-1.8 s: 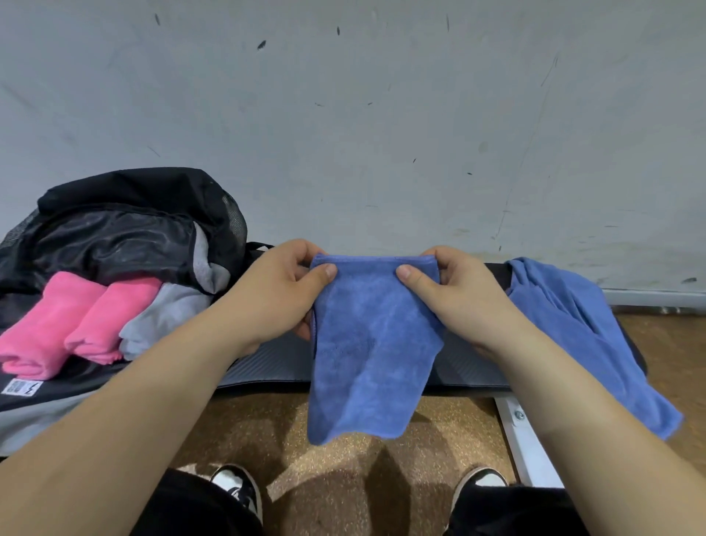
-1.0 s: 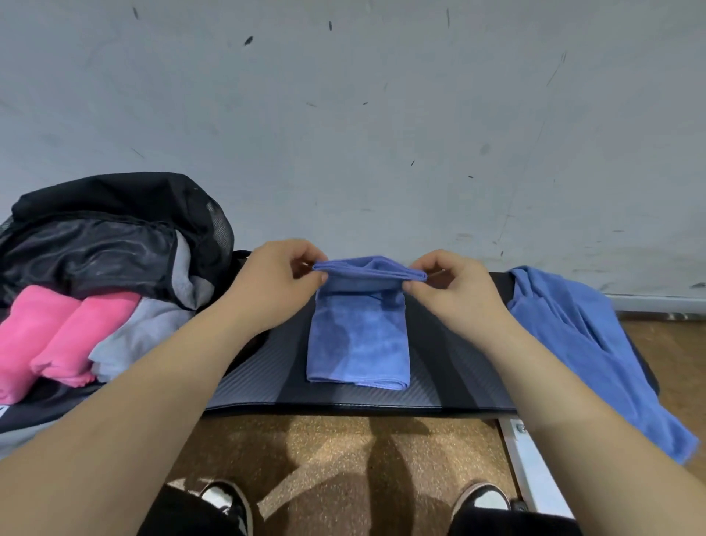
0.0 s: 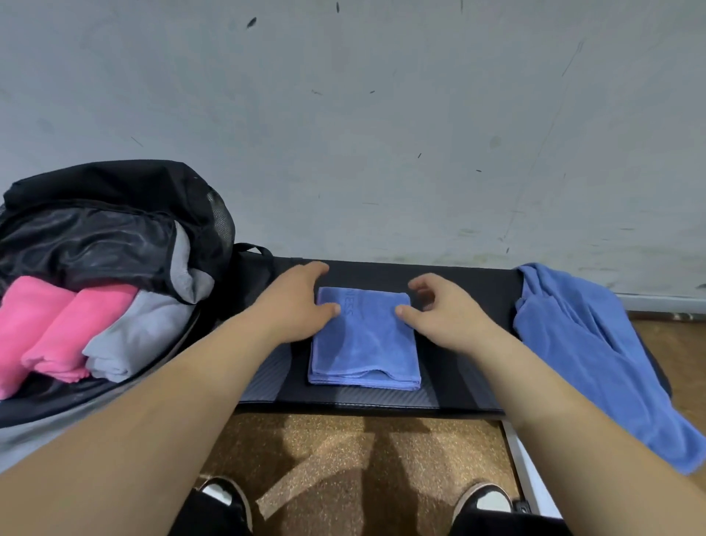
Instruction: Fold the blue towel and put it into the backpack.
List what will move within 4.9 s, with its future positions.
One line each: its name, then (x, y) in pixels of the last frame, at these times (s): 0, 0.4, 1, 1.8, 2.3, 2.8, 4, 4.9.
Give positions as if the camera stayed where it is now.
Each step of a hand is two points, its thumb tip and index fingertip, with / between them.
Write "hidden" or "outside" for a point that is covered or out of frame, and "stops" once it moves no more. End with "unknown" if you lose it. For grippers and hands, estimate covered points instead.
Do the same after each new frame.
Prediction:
blue towel: (365, 338) (365, 339) (378, 346) (374, 367) (385, 352) (378, 339) outside outside
rolled pink towel: (22, 328) (22, 328) (22, 328) (22, 328) (22, 328) (22, 328) (42, 329) (39, 314)
left hand: (336, 305)/(325, 266) (334, 313)/(331, 301) (348, 365)/(359, 330) (357, 399)/(357, 348) (363, 370)/(347, 333) (367, 301)/(377, 302) outside (43, 275)/(71, 263)
right hand: (400, 309)/(406, 294) (397, 313)/(394, 303) (426, 354)/(410, 334) (395, 388)/(371, 328) (399, 371)/(397, 342) (362, 324)/(372, 303) outside (64, 329)/(85, 321)

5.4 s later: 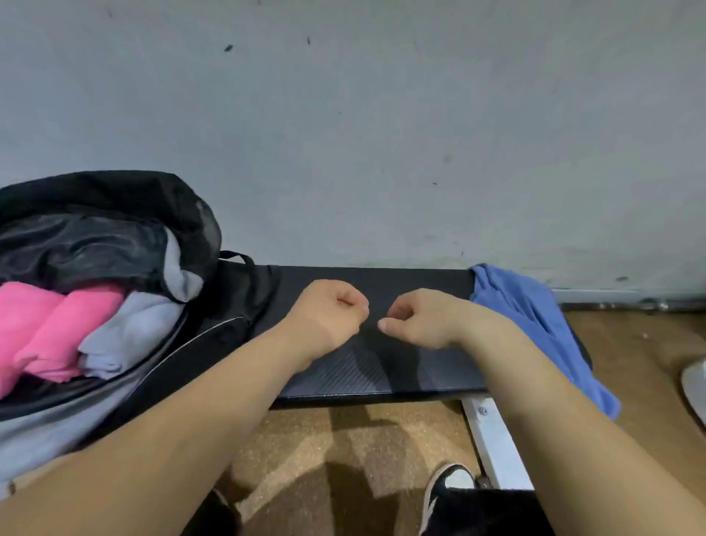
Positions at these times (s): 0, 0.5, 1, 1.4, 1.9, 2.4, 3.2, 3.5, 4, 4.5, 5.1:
blue towel: (535, 323) (549, 319) (418, 343) (361, 337) (372, 349) (337, 330) (374, 334) (392, 336) (401, 344) (387, 336) (357, 372)
left hand: (359, 308)/(369, 311) (431, 336)/(440, 327) (366, 315)/(363, 306) (285, 300)/(266, 318) (300, 295)/(292, 298) (291, 296)/(278, 300) (320, 293)/(318, 314) (340, 313)/(325, 322) (347, 332)/(344, 343) (312, 257)/(306, 285) (339, 295)/(368, 303)
right hand: (379, 324)/(392, 325) (504, 331)/(515, 330) (376, 311)/(379, 318) (370, 331)/(369, 315) (373, 319)/(371, 305) (311, 283)/(326, 299) (409, 294)/(416, 302) (425, 314)/(445, 335) (437, 305)/(449, 309) (402, 280)/(412, 273) (356, 295)/(353, 290)

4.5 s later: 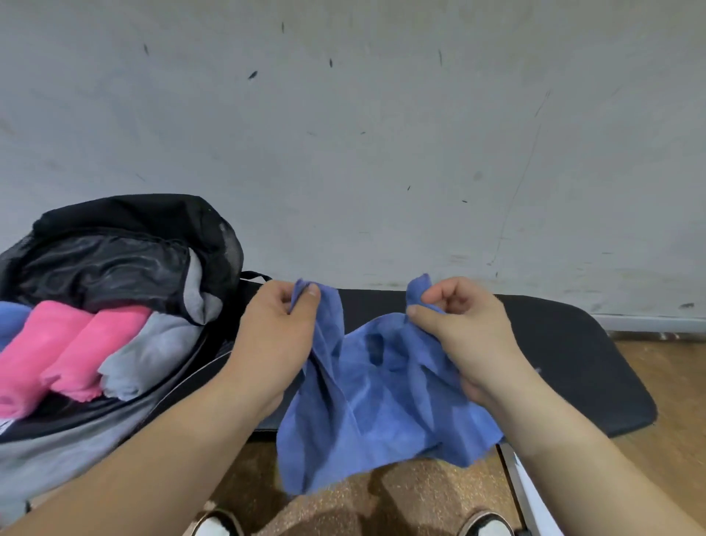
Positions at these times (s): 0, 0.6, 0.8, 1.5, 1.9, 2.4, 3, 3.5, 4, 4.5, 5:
blue towel: (377, 398) (346, 424) (344, 416) (341, 418) (315, 450) (307, 413) (338, 400) (383, 386) (391, 386) (390, 369) (368, 394)
left hand: (312, 284)/(305, 315) (337, 330)/(370, 340) (337, 320)/(358, 329) (343, 348)/(353, 346) (318, 334)/(337, 336) (292, 305)/(308, 307) (262, 299)/(279, 300) (252, 296)/(273, 289) (264, 293)/(286, 289) (256, 288)/(281, 283) (261, 276)/(279, 276)
right hand: (412, 310)/(424, 302) (356, 331)/(352, 325) (342, 331)/(345, 333) (343, 319)/(342, 341) (343, 412)/(333, 406) (360, 459)/(344, 443) (434, 383)/(447, 387) (473, 341)/(499, 338) (510, 297)/(502, 301) (517, 298)/(506, 295) (487, 296)/(487, 300)

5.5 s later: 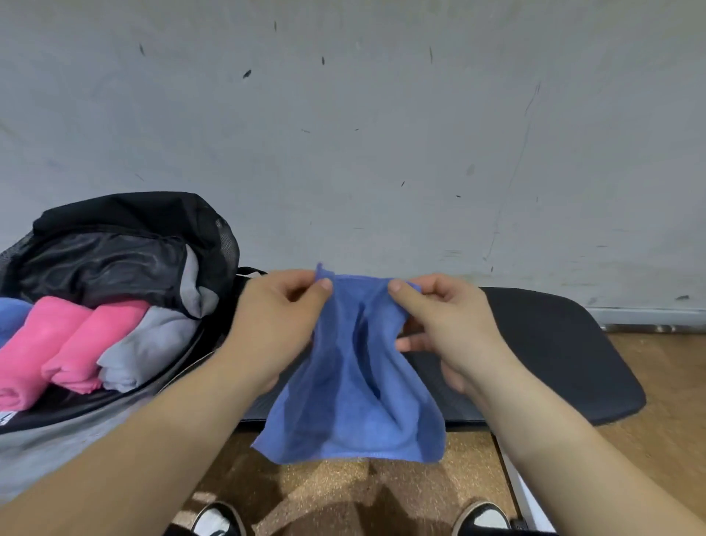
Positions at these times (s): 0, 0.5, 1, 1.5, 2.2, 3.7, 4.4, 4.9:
blue towel: (355, 376) (355, 396) (344, 377) (353, 348) (351, 335) (351, 383) (362, 362) (358, 371)
left hand: (324, 281)/(335, 289) (358, 310)/(378, 299) (326, 297)/(345, 298) (282, 265)/(302, 269) (306, 254)/(317, 247) (308, 367)/(306, 352) (318, 385)/(327, 374) (338, 393)/(330, 342)
right hand: (396, 286)/(398, 297) (363, 292)/(361, 305) (376, 326)/(380, 266) (406, 273)/(374, 275) (406, 260)/(405, 248) (384, 352)/(385, 342) (403, 372)/(400, 354) (370, 376)/(376, 337)

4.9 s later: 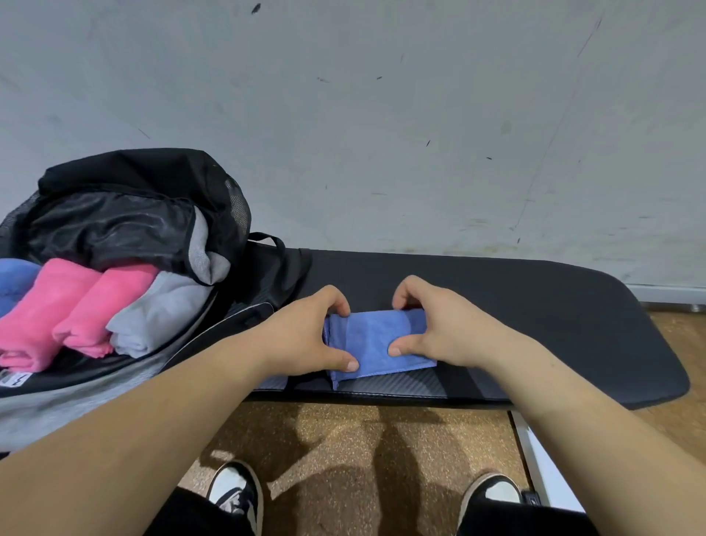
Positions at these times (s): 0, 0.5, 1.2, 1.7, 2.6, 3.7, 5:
blue towel: (376, 344) (349, 321) (103, 296) (109, 295) (144, 332) (128, 304) (156, 279)
black and grey backpack: (121, 282) (121, 282) (121, 282) (108, 308) (101, 319) (101, 316) (113, 306)
left hand: (355, 366)/(347, 313) (338, 297)/(333, 267) (55, 271)/(55, 272) (79, 269)/(71, 246) (118, 337)/(121, 291) (157, 376)/(171, 329) (171, 339)/(171, 304)
right hand: (389, 350)/(397, 309) (347, 350)/(367, 320) (172, 261)/(223, 247) (128, 240)/(176, 239) (112, 214)/(159, 196) (47, 160)/(115, 183) (88, 132)/(134, 193)

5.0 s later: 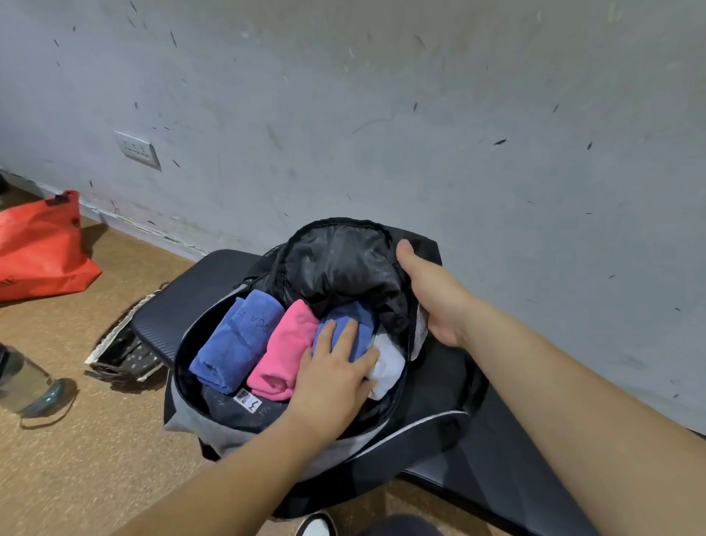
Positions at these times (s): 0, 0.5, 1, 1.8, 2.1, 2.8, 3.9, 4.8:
blue towel: (236, 340) (236, 340) (235, 322) (242, 302) (251, 283) (270, 294) (274, 301) (274, 301)
blue towel: (346, 332) (356, 331) (351, 332) (351, 332) (351, 332) (351, 332) (364, 326) (362, 312)
rolled pink towel: (284, 349) (284, 349) (284, 343) (290, 328) (300, 313) (306, 310) stops
rolled grey towel: (386, 365) (386, 365) (386, 365) (386, 365) (386, 365) (386, 365) (386, 365) (390, 336)
black and grey backpack: (320, 348) (326, 351) (313, 360) (301, 342) (301, 341) (310, 341) (319, 336) (328, 336)
left hand: (360, 397)/(365, 364) (363, 369)/(367, 337) (287, 374)/(287, 329) (279, 354)/(286, 334) (295, 323)/(293, 302) (298, 325)/(284, 308) (356, 336)/(357, 312) (392, 337)/(378, 311)
right hand: (394, 236)/(377, 270) (405, 233)/(397, 271) (326, 294)/(335, 268) (312, 244)/(314, 250) (315, 244)/(318, 253) (322, 242)/(325, 251) (383, 289)/(383, 289) (395, 293)/(397, 289)

